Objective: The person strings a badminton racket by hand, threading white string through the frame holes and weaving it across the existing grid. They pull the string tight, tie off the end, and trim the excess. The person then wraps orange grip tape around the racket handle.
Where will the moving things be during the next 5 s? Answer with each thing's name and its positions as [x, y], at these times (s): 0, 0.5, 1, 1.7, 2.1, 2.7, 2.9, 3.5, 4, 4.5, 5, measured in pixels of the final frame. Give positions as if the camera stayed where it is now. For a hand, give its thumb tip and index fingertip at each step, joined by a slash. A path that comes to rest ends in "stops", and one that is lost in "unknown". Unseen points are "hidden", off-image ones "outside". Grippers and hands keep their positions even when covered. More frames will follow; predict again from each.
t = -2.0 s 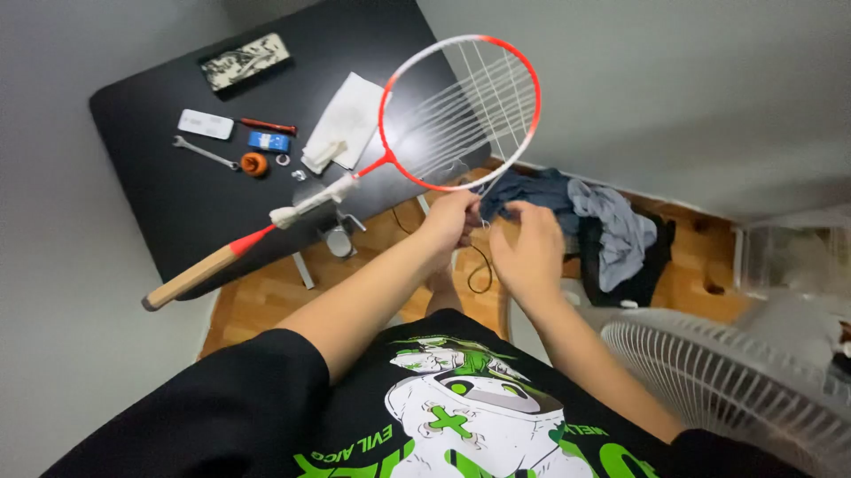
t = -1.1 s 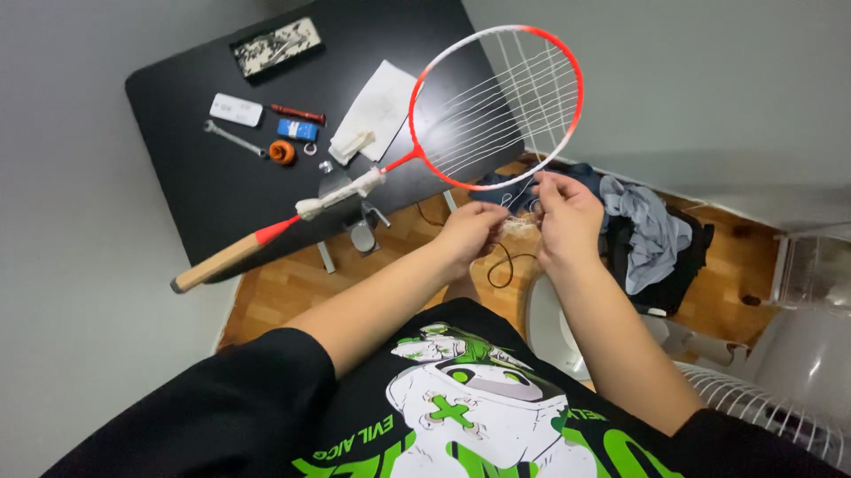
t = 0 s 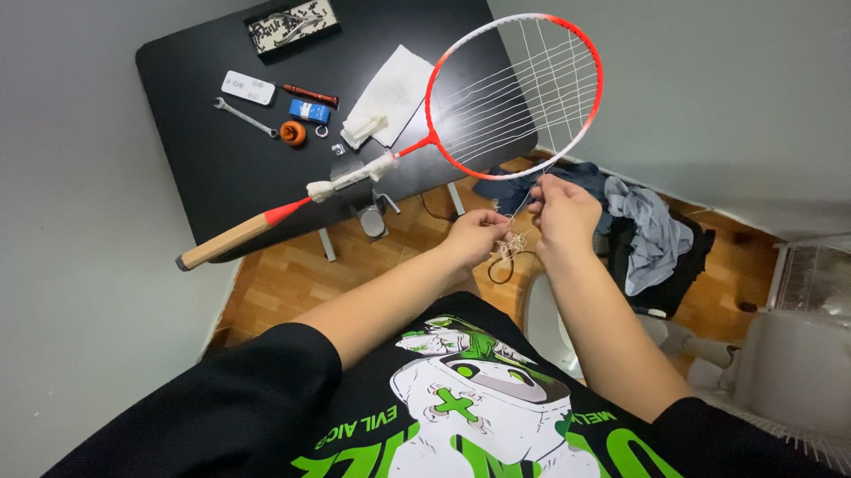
white racket string: [513, 236] [517, 231] [520, 235] [513, 232] [504, 244] [478, 243] [480, 257] [483, 257] [490, 256] stops
left hand: [507, 223]/[510, 224] [504, 228]/[507, 227] [503, 229]/[506, 229] [525, 161]/[522, 161] [524, 178]/[516, 178] [461, 130]/[451, 129] [438, 134]/[429, 133] [419, 143]/[421, 126] [422, 148]/[422, 126] [424, 152]/[423, 127] [424, 154]/[422, 127]
right hand: [548, 175]/[540, 180] [545, 174]/[539, 176] [550, 172]/[541, 176] [540, 172]/[531, 176] [531, 180]/[522, 181] [473, 131]/[479, 128] [456, 139]/[463, 140] [458, 142]/[461, 148] [461, 137]/[462, 147] stops

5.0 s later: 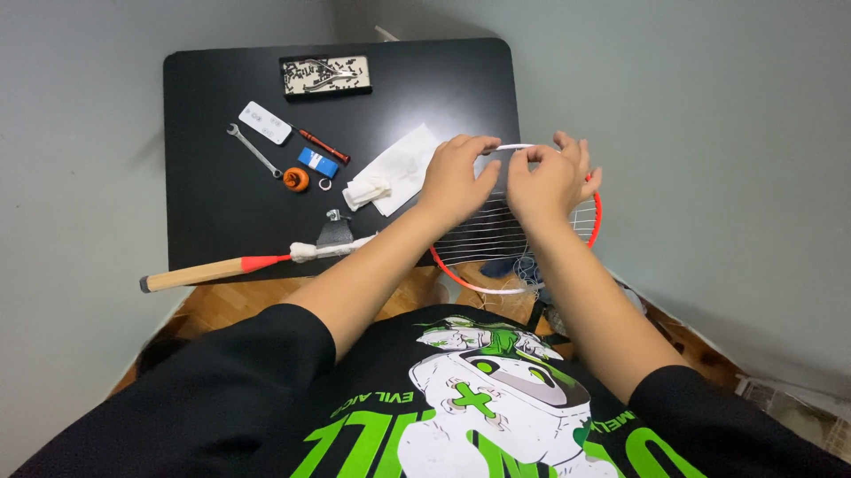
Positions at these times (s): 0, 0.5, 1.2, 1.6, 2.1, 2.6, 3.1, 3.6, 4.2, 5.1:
white racket string: [527, 268] [527, 267] [528, 266] [513, 145] [548, 131] [479, 257] [470, 237] [444, 229] [488, 246] [484, 226]
left hand: [494, 164]/[496, 143] [495, 167]/[496, 143] [518, 131]/[510, 136] [494, 93]/[499, 110] [339, 166]/[331, 192] [505, 186]/[506, 199] [470, 191]/[471, 201] [445, 178]/[449, 188] [465, 319]/[451, 329] [500, 160]/[499, 166]
right hand: [521, 156]/[520, 166] [519, 154]/[519, 162] [516, 151]/[519, 161] [529, 156]/[539, 147] [490, 198]/[495, 189] [474, 286]/[473, 305] [527, 186]/[511, 183] [556, 242]/[554, 243] [531, 210]/[549, 180] [497, 250]/[491, 251]

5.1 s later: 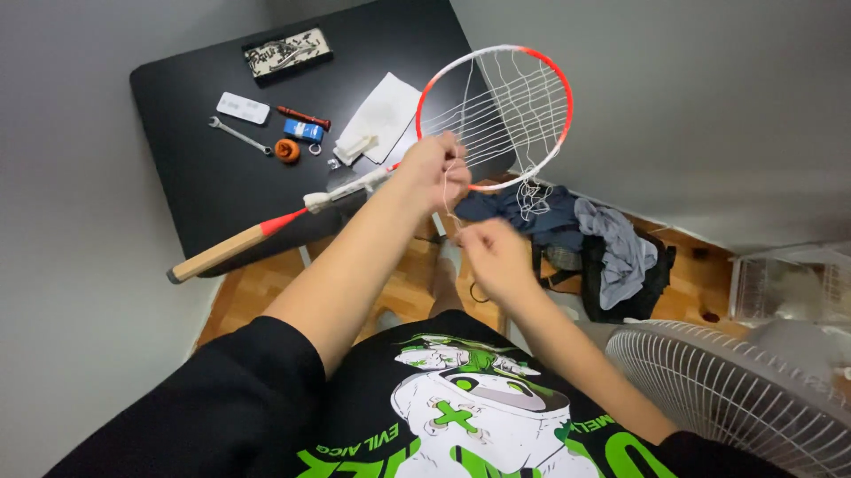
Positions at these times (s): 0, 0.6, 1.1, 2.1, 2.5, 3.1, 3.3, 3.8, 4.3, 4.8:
white racket string: [451, 212] [485, 161] [479, 152] [457, 256] [461, 271] [441, 279] [484, 217] [496, 285] [498, 265] [510, 213]
left hand: [457, 135]/[456, 143] [421, 139]/[423, 136] [410, 131]/[414, 141] [443, 201]/[454, 210] [459, 206]/[463, 212] [435, 330]/[433, 329] [441, 273]/[435, 274] [486, 195]/[494, 200] [500, 338]/[498, 344] [475, 303]/[470, 306]
right hand: [466, 237]/[461, 238] [586, 249]/[581, 247] [590, 276]/[587, 270] [462, 298]/[470, 319] [464, 339]/[471, 340] [476, 195]/[474, 214] [493, 236]/[512, 262] [516, 336]/[526, 340] [523, 277]/[509, 281] [518, 229]/[515, 251]

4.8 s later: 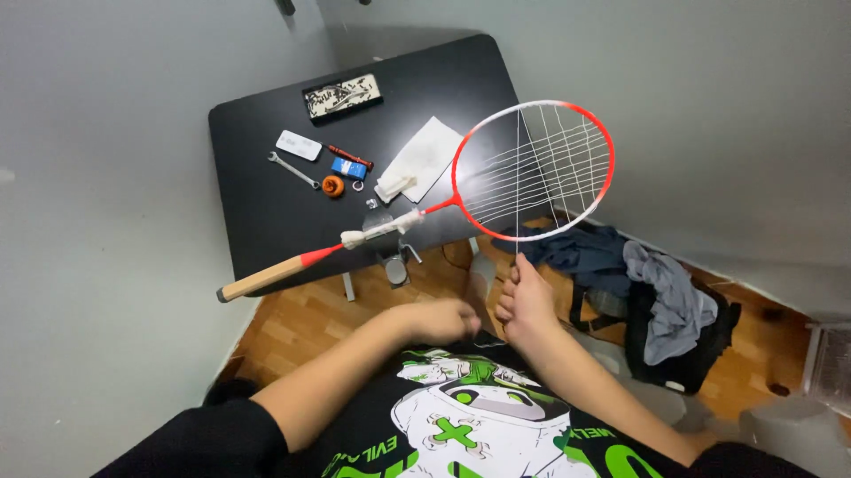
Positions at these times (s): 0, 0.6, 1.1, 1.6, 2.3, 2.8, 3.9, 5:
white racket string: [517, 242] [464, 270] [397, 259] [454, 209] [464, 220] [470, 196] stops
left hand: [479, 328]/[474, 330] [464, 265]/[474, 277] [385, 103]/[401, 130] [455, 200]/[452, 171] [476, 176]/[479, 174] [485, 142]/[485, 149] [482, 135]/[481, 137] [479, 140]/[477, 145]
right hand: [523, 256]/[519, 277] [478, 240]/[466, 243] [439, 139]/[389, 116] [468, 191]/[466, 184] [489, 181]/[490, 185] [479, 212]/[481, 215] [475, 219]/[476, 221] [488, 212]/[488, 214]

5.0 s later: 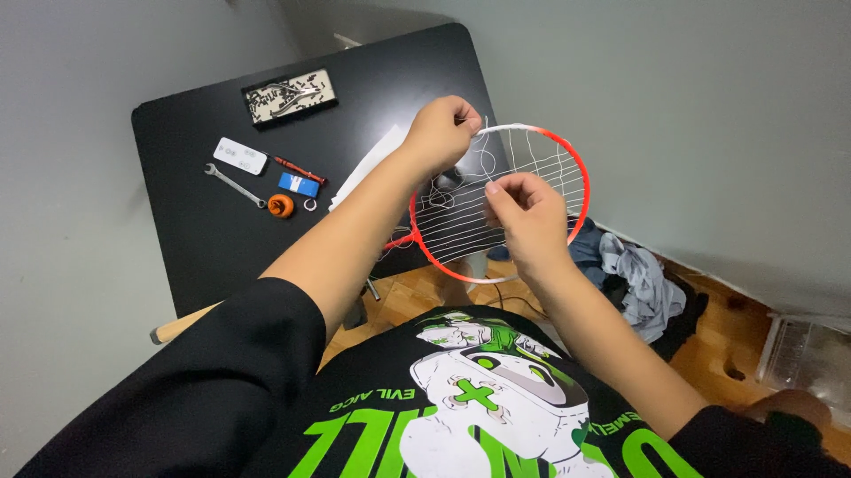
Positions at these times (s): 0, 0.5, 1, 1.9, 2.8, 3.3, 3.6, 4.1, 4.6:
white racket string: [472, 173] [468, 172] [468, 174] [457, 186] [499, 169] [564, 126] [538, 129] [494, 216] [534, 204]
left hand: [476, 122]/[474, 127] [467, 124]/[467, 127] [467, 120]/[466, 123] [465, 131]/[468, 136] [438, 168]/[448, 145] [452, 157]/[440, 160] [513, 176]/[510, 116] [544, 261]/[537, 269] [530, 205]/[527, 201]
right hand: [490, 188]/[490, 191] [490, 186]/[489, 188] [493, 187]/[491, 188] [480, 142]/[477, 144] [525, 189]/[526, 195] [625, 178]/[627, 173] [603, 206]/[607, 214] [563, 188]/[559, 191] [549, 204]/[549, 206]

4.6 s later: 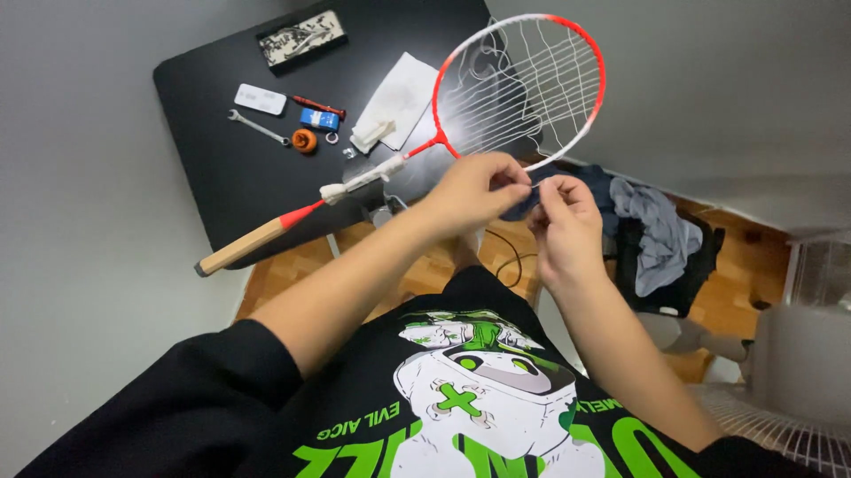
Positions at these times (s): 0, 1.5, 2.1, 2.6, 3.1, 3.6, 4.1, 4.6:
white racket string: [532, 185] [519, 73] [516, 76] [469, 184] [535, 251] [533, 242] [527, 239] [541, 226]
left hand: [526, 187]/[523, 180] [554, 155]/[555, 155] [558, 178]/[577, 166] [359, 66]/[381, 65] [524, 216]/[530, 214] [504, 355]/[503, 352] [512, 199]/[505, 201] [532, 262]/[531, 269]
right hand: [549, 184]/[549, 186] [548, 212]/[544, 215] [583, 182]/[587, 182] [526, 203]/[533, 185] [517, 342]/[516, 348] [575, 187]/[546, 189] [524, 311]/[528, 328] [562, 353]/[558, 345]

